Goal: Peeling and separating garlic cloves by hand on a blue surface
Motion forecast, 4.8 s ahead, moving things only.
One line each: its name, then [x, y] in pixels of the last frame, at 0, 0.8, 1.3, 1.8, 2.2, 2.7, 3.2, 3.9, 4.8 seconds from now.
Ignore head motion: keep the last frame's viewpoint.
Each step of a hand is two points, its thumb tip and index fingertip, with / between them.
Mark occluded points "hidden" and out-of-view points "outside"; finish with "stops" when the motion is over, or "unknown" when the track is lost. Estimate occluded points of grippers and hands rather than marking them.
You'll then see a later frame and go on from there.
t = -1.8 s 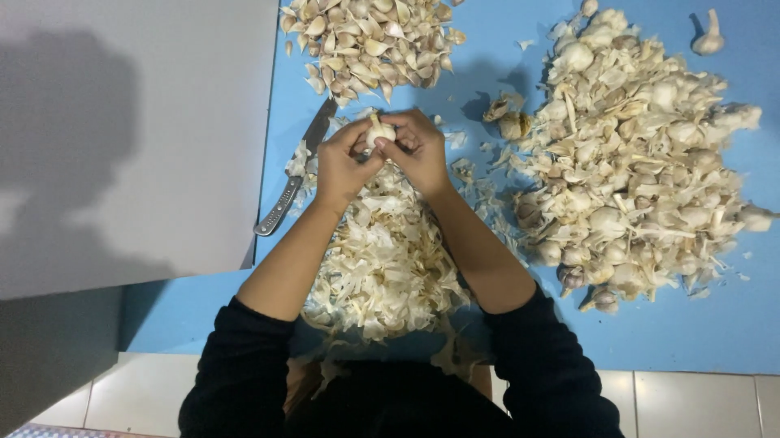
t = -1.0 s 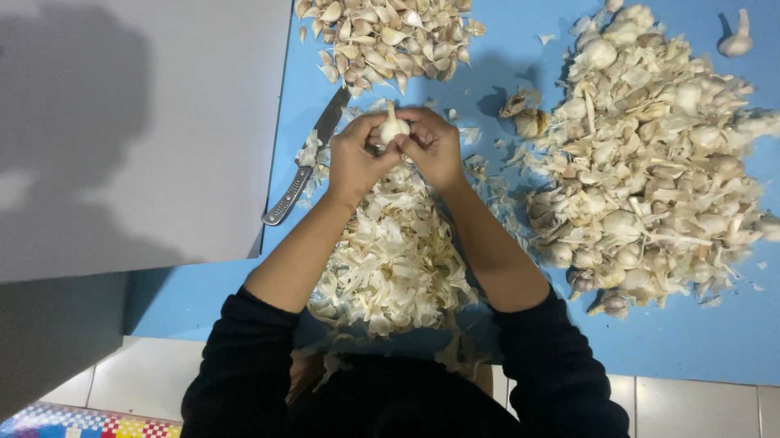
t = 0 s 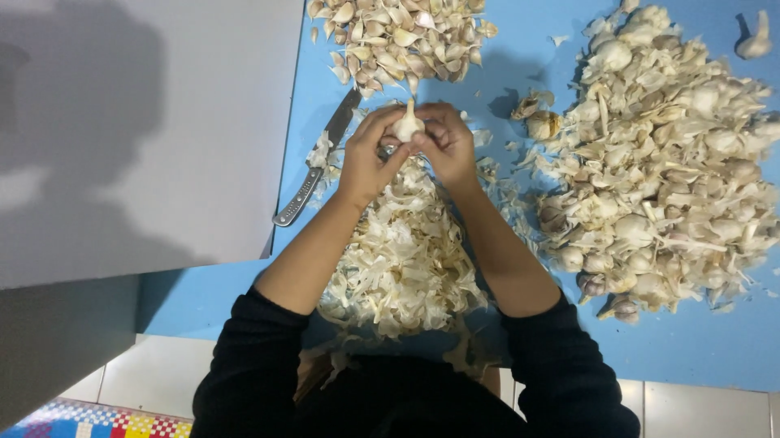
small white garlic bulb: [409, 125] [414, 130] [407, 121] [406, 133] [404, 137] [414, 130] [410, 134] [411, 140] [418, 147]
left hand: [408, 142]/[403, 110] [410, 142]/[414, 115] [397, 132]/[400, 103] [399, 143]/[396, 118] [403, 147]/[400, 123] [401, 132]/[407, 119] [385, 127]/[390, 124] [390, 131]/[388, 99] [403, 135]/[403, 139]
right hand: [415, 129]/[416, 109] [433, 119]/[430, 123] [409, 136]/[416, 103] [401, 151]/[412, 118] [400, 157]/[409, 123] [408, 147]/[420, 118] [403, 147]/[415, 119] [420, 136]/[411, 113] [429, 127]/[407, 126]

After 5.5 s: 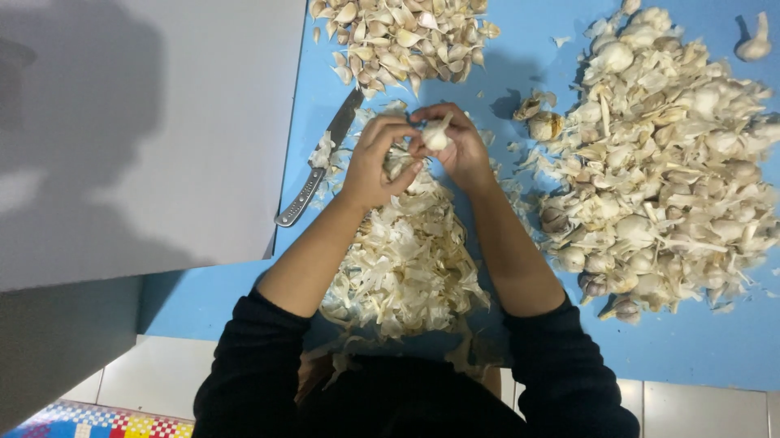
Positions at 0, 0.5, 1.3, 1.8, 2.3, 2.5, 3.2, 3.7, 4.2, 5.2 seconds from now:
small white garlic bulb: [435, 136] [420, 141] [409, 138] [407, 144] [412, 134] [414, 139] [408, 135] stops
left hand: [420, 157]/[419, 131] [428, 155]/[418, 126] [415, 153]/[408, 130] [417, 155]/[409, 136] [414, 147]/[410, 119] [416, 155]/[414, 124] [415, 145]/[407, 115] [413, 147]/[408, 123] [409, 142]/[412, 119] [411, 144]/[403, 120]
right hand: [443, 125]/[425, 112] [438, 128]/[431, 122] [413, 150]/[413, 120] [407, 150]/[413, 129] [414, 146]/[414, 120] [413, 152]/[417, 126] [406, 151]/[416, 113] [403, 159]/[409, 124] [399, 154]/[406, 133] [403, 148]/[409, 124]

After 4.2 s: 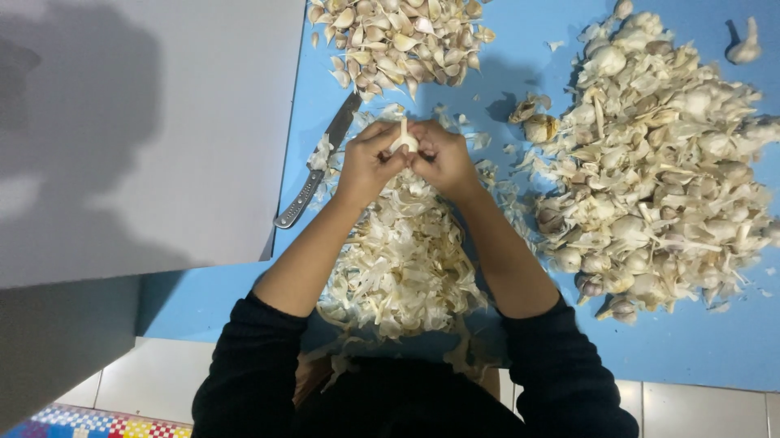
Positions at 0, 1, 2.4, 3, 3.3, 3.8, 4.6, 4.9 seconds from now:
right hand: [397, 156]/[404, 136] [401, 150]/[407, 127] [400, 152]/[405, 129] [403, 151]/[402, 130] [405, 149]/[401, 128] [398, 161]/[401, 130] [408, 152]/[399, 132] [446, 128]/[418, 116]

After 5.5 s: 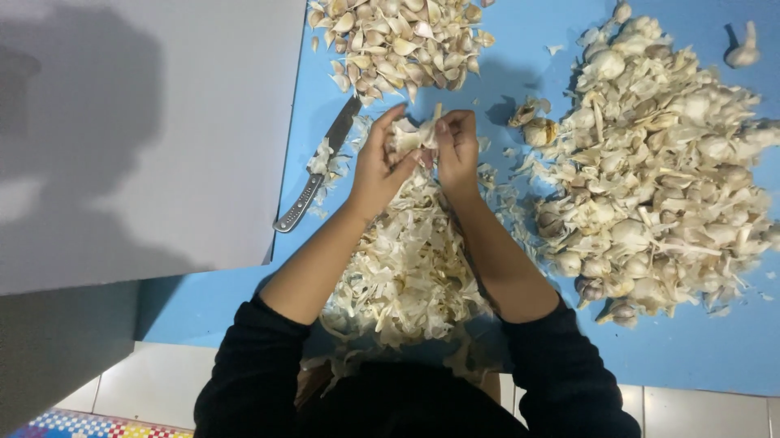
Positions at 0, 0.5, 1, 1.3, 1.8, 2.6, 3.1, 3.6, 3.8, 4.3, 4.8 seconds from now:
small white garlic bulb: [412, 136] [393, 128] [398, 131] [403, 140] [404, 144] [404, 144] [403, 141] [415, 135] [417, 138] [407, 141] [404, 146]
left hand: [416, 149]/[401, 105] [397, 141]/[387, 118] [398, 141]/[393, 118] [406, 147]/[400, 122] [402, 145]/[404, 145] [403, 144]/[406, 144] [398, 139]/[396, 141] [377, 138]/[381, 128] [395, 139]/[400, 120] [406, 139]/[407, 129] [396, 138]/[400, 142]
right hand: [447, 122]/[441, 125] [460, 116]/[444, 128] [434, 125]/[432, 106] [408, 141]/[404, 122] [414, 143]/[411, 134] [421, 136]/[413, 131] [411, 146]/[413, 136] [433, 127]/[428, 134] [435, 127]/[432, 133] [415, 142]/[411, 131] [410, 148]/[407, 133]

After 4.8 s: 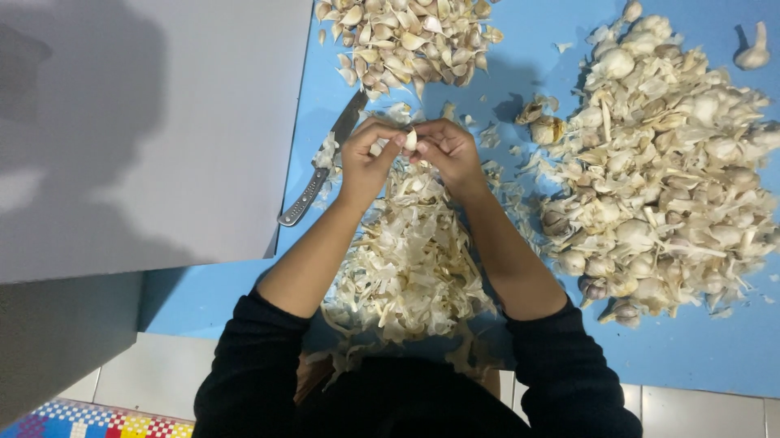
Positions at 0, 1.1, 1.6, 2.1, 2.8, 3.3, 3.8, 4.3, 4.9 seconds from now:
left hand: [403, 133]/[407, 137] [406, 138]/[411, 125] [405, 135]/[407, 133] [379, 121]/[387, 130] [404, 148]/[397, 96] [413, 148]/[402, 101] [408, 139]/[412, 126] [392, 129]/[397, 117] [401, 137]/[404, 122]
right hand: [417, 144]/[414, 129] [416, 141]/[421, 130] [410, 148]/[415, 135] [422, 139]/[423, 135] [433, 144]/[421, 131] [421, 132]/[419, 131] [431, 131]/[427, 130] [406, 144]/[412, 141] [418, 140]/[426, 128]

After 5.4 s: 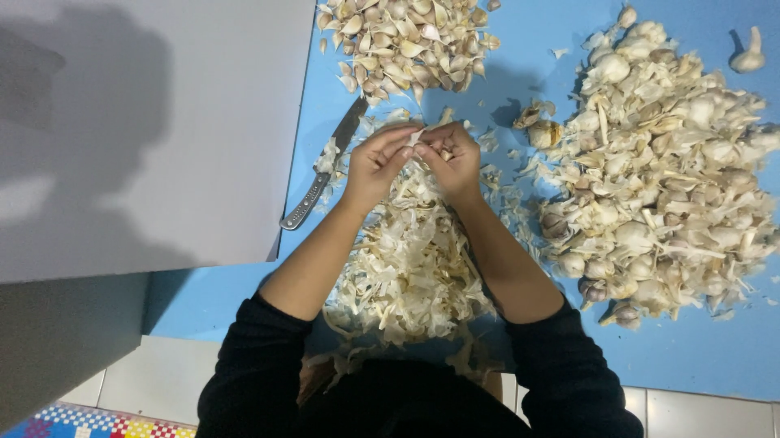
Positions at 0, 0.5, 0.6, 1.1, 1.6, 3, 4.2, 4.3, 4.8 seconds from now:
small white garlic bulb: [413, 139] [404, 143] [403, 144] [387, 141] [411, 142] [417, 139] [465, 146] [479, 142] [464, 40]
left hand: [410, 146]/[415, 131] [397, 136]/[403, 136] [395, 135]/[401, 135] [395, 140]/[397, 118] [399, 140]/[400, 138] [412, 143]/[407, 140] [387, 145]/[403, 143] [384, 145]/[400, 144] [382, 146]/[391, 143]
right hand: [418, 143]/[425, 136] [408, 148]/[413, 144] [408, 148]/[412, 144] [441, 125]/[436, 136] [422, 139]/[424, 133] [426, 138]/[416, 113] [460, 122]/[446, 135] [482, 114]/[463, 141] [451, 44]/[458, 28]

